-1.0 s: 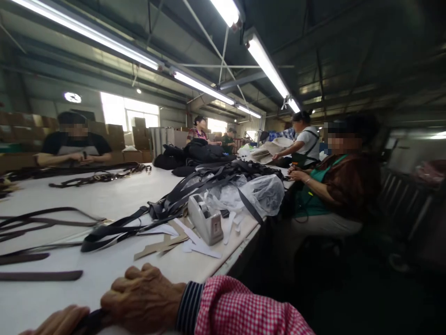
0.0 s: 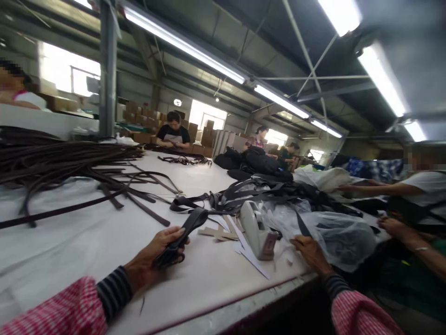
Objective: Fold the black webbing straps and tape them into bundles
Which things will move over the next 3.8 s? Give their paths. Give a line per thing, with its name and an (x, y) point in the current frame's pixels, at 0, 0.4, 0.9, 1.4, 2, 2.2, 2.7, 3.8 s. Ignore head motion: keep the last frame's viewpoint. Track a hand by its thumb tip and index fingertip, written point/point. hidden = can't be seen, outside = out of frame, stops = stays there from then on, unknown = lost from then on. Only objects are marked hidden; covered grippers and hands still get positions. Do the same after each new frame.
black webbing strap with clips: (176, 244) (177, 238) (181, 236) (182, 231) (191, 237) (186, 241) (189, 242) (188, 247)
white strip of tape: hidden (297, 235) (238, 214) (219, 221) (195, 230) (186, 233) (189, 233) (189, 241)
right hand: (289, 241)/(293, 247) (292, 227)/(296, 235) (246, 206)/(251, 209) unknown

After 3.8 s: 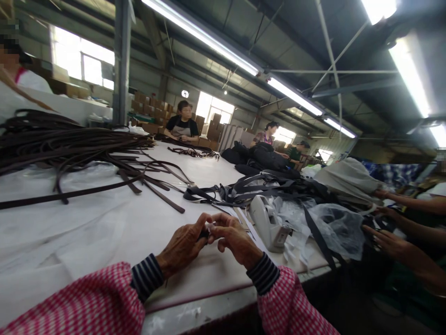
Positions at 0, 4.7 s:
right hand: (210, 229)/(210, 224) (290, 148)/(288, 146)

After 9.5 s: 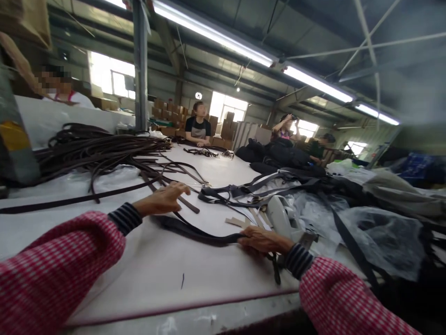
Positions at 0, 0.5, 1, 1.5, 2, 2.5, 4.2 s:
black webbing strap with clips: (206, 237) (216, 232) (215, 237) (204, 232) (207, 243) (218, 250) (209, 232)
left hand: (184, 212)/(191, 199) (203, 231)/(205, 230) (200, 230)/(201, 235) (183, 213)/(184, 222) (189, 214)/(190, 217) (188, 235)/(209, 222) (166, 208)/(170, 209)
right hand: (236, 244)/(250, 250) (248, 248)/(248, 253) (254, 253)/(252, 250) (235, 246)/(233, 251) (246, 254)/(242, 259) (267, 257)/(260, 261) (276, 263)/(263, 251)

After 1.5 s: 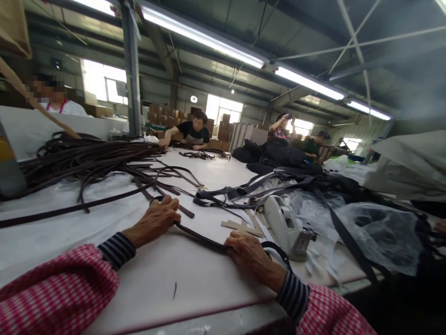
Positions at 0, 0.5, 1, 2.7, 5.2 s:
black webbing strap with clips: (199, 237) (202, 249) (213, 255) (204, 236) (203, 238)
left hand: (176, 219)/(178, 227) (183, 219)/(184, 222) (182, 242)/(204, 227) (159, 214)/(163, 215) (154, 213)/(152, 214)
right hand: (231, 250)/(229, 255) (242, 257)/(238, 263) (264, 260)/(257, 264) (273, 265)/(260, 253) (263, 281)/(262, 265)

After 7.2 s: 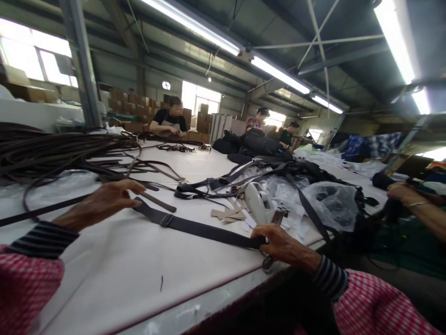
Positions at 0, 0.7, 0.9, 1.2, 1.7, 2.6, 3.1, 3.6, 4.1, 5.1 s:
black webbing strap with clips: (195, 229) (202, 236) (205, 238) (209, 243) (204, 244) (214, 245) (220, 247) (216, 249) (210, 247) (199, 251)
left hand: (145, 199)/(146, 194) (174, 230)/(179, 231) unknown
right hand: (267, 247)/(253, 240) (268, 244)/(255, 243) (263, 245)/(251, 245) (266, 248)/(254, 250) (263, 249)/(253, 253) (263, 240)/(254, 244) (249, 226)/(242, 230) (218, 225)/(210, 230) (211, 239)/(208, 234) (219, 253)/(206, 247)

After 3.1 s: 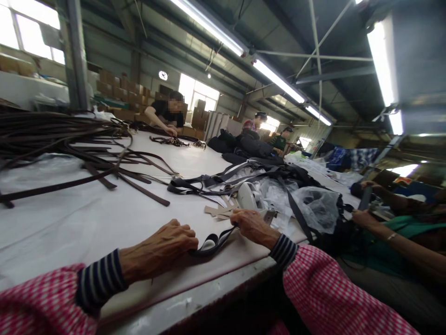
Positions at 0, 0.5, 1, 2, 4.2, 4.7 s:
black webbing strap with clips: (213, 243) (209, 245) (204, 242) (192, 246) (207, 220) (212, 203)
white strip of tape: hidden hidden hidden hidden (273, 217) (253, 201)
left hand: (190, 248)/(190, 259) (183, 249)/(198, 252) (191, 247)/(203, 248) (189, 259)/(188, 240) (212, 213)/(205, 221) (219, 197)/(217, 203)
right hand: (241, 224)/(234, 228) (212, 221)/(204, 226) (205, 234)/(202, 229) (211, 248)/(199, 242) (275, 215)/(276, 217) (262, 208)/(258, 211)

